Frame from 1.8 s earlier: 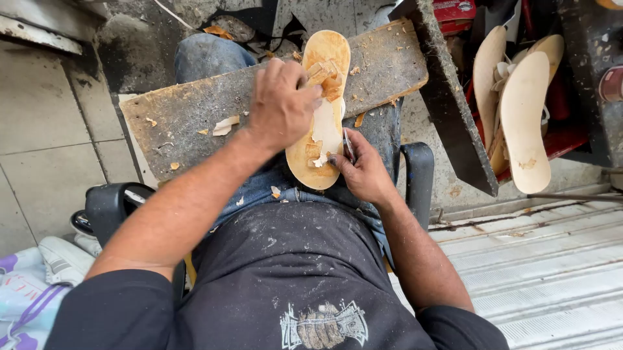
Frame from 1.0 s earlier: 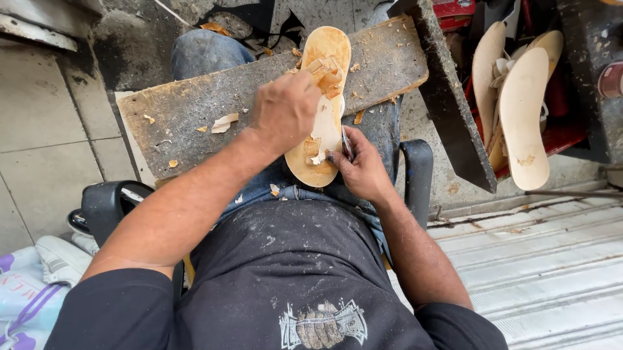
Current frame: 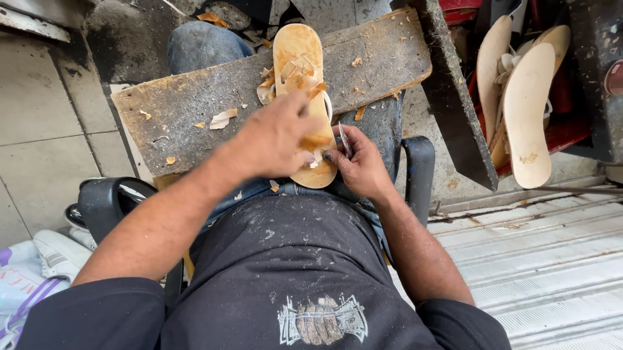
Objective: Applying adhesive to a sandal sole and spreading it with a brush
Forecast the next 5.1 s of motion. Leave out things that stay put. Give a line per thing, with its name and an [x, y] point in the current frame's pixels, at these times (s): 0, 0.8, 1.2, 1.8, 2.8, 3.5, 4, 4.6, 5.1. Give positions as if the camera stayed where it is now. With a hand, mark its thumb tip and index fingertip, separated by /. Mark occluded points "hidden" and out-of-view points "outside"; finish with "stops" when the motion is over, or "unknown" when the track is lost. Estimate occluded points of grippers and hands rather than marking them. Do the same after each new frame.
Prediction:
tan sandal with white straps: [305, 105] [323, 89] [330, 80] [334, 72] [328, 76] [314, 94] [324, 86] [431, 54] [336, 67]
knife with dark red handle: [345, 141] [368, 119] [369, 119] [368, 116] [363, 114] [358, 127] [362, 132] [459, 114] [368, 108]
orange glue-soaked scrap: [314, 142] [322, 142] [259, 93] [248, 88] [248, 88] [242, 15] hidden hidden hidden
left hand: [310, 157]/[312, 137] [312, 147]/[310, 140] [267, 110]/[257, 119] [288, 117]/[300, 120] [306, 134]/[299, 114] [291, 25]/[255, 12] outside [350, 142]/[352, 92] [322, 109]/[317, 56]
right hand: [329, 152]/[329, 131] [333, 122]/[342, 112] [340, 116]/[354, 106] [335, 114]/[351, 105] [334, 114]/[348, 103] [328, 134]/[342, 119] [337, 132]/[351, 115] [432, 109]/[455, 96] [349, 105]/[363, 91]

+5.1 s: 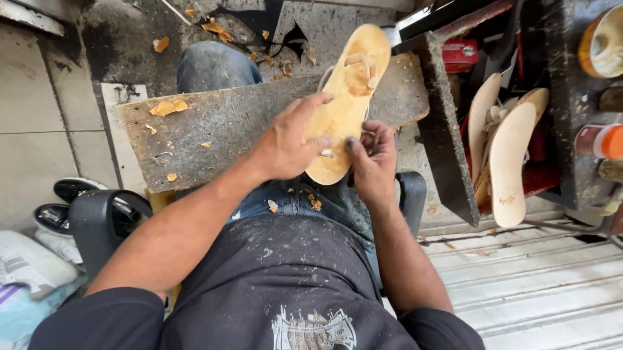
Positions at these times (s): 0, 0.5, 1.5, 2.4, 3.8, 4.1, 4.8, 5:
tan sandal with white straps: [346, 105] [332, 110] [305, 187] [313, 188] [311, 187] [312, 185] [316, 189] [309, 210]
knife with dark red handle: [371, 144] [397, 149] [351, 254] [354, 253] [378, 201] [368, 194] [382, 202] [389, 245]
left hand: [331, 145]/[332, 96] [313, 132]/[306, 90] [282, 214]/[289, 178] [289, 217]/[293, 180] [287, 215]/[290, 179] [290, 214]/[295, 178] [286, 216]/[297, 177] [280, 214]/[304, 160]
right hand: [353, 139]/[367, 127] [403, 129]/[400, 115] [319, 248]/[317, 247] [325, 247]/[323, 250] [350, 182]/[348, 191] [334, 191]/[340, 199] [360, 178]/[357, 182] [350, 229]/[354, 221]

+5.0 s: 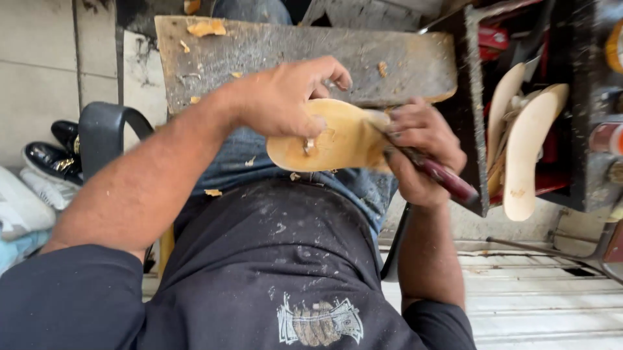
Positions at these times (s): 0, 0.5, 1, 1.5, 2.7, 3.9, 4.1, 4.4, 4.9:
tan sandal with white straps: [341, 138] [359, 99] [319, 27] [322, 30] [325, 29] [342, 86] [339, 86] [341, 77] [341, 87]
knife with dark red handle: [428, 167] [429, 145] [455, 128] [458, 54] [437, 119] [423, 67] [421, 49] [378, 92] [387, 92]
left hand: [314, 133]/[343, 87] [347, 64]/[340, 20] [373, 44]/[372, 45] [375, 80]/[366, 45] [377, 74]/[366, 41] [347, 94]/[348, 55] [349, 91]/[341, 49] [350, 73]/[337, 34] [346, 89]/[347, 51]
right hand: [389, 149]/[394, 142] [408, 127]/[422, 120] [424, 111]/[432, 110] [424, 42]/[431, 39] [396, 84]/[402, 86] [401, 47]/[404, 46] [401, 40]/[406, 34] [345, 82]/[344, 85] [364, 76]/[369, 76]

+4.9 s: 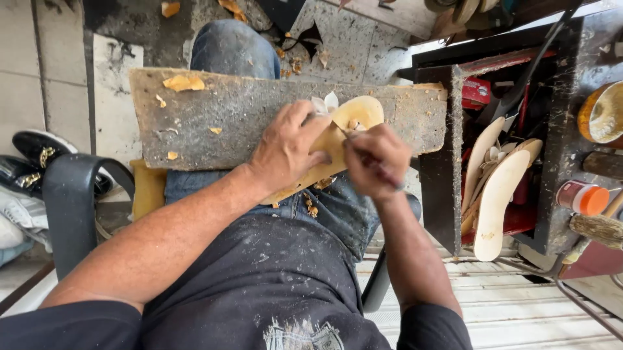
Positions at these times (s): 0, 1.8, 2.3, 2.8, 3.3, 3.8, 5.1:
tan sandal with white straps: [323, 151] [321, 146] [320, 158] [309, 169] [312, 164] [322, 163] [317, 161]
knife with dark red handle: [368, 160] [363, 219] [391, 171] [360, 177] [368, 186] [333, 187] [315, 188]
left hand: [329, 151]/[330, 118] [324, 141]/[326, 116] [294, 164]/[282, 137] [283, 227]/[267, 177] [272, 212]/[263, 178] [283, 176]/[278, 181] [284, 184]/[279, 182]
right hand: [347, 141]/[351, 145] [365, 181]/[369, 213] [370, 151]/[379, 157] [335, 171]/[342, 183] [315, 186]/[323, 180] [306, 171]/[308, 170] [291, 171]/[304, 163]

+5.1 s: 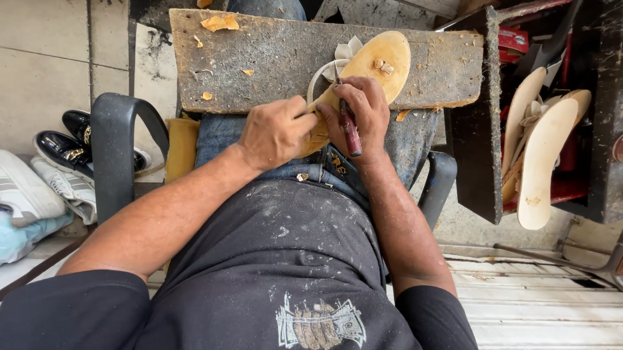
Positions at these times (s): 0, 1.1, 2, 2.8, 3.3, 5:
tan sandal with white straps: [349, 92] [370, 103] [350, 124] [345, 111] [347, 113] [343, 120]
knife with dark red handle: [347, 119] [382, 135] [401, 134] [373, 139] [358, 164] [440, 147]
left hand: [314, 121]/[309, 123] [317, 137]/[335, 117] [320, 133]/[333, 123] [306, 115]/[333, 118] [303, 112]/[335, 119] [303, 128]/[331, 131]
right hand: [322, 103]/[336, 88] [352, 101]/[362, 100] [379, 97]/[389, 95] [356, 113]/[358, 116] [329, 147]/[332, 147] [400, 132]/[400, 150]

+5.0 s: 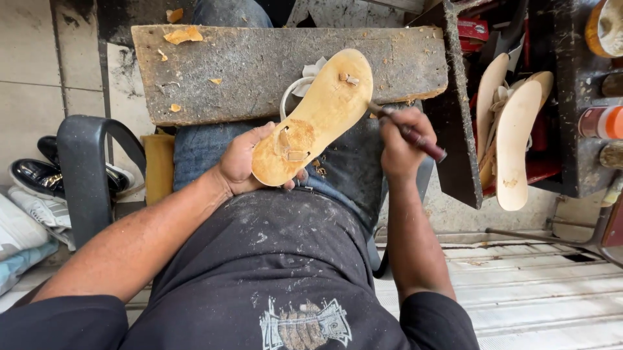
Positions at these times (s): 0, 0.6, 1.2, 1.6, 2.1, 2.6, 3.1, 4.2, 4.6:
tan sandal with white straps: [315, 117] [319, 114] [313, 102] [306, 96] [302, 98] [302, 88] stops
knife with dark red handle: [411, 134] [332, 176] [420, 131] [437, 137] [425, 86] [439, 85] [406, 72] [404, 46] [401, 59]
left hand: [276, 128]/[305, 129] [280, 127]/[304, 128] [269, 154]/[268, 109] [351, 53]/[341, 26] [317, 114]/[318, 91] [311, 117]/[318, 92] stops
right hand: [371, 123]/[373, 141] [307, 164]/[307, 168] [390, 105]/[398, 105] [412, 120]/[418, 118] [389, 78]/[390, 84] [400, 76]/[408, 73] [388, 65]/[393, 59] [375, 50]/[378, 44] [384, 53]/[391, 45]

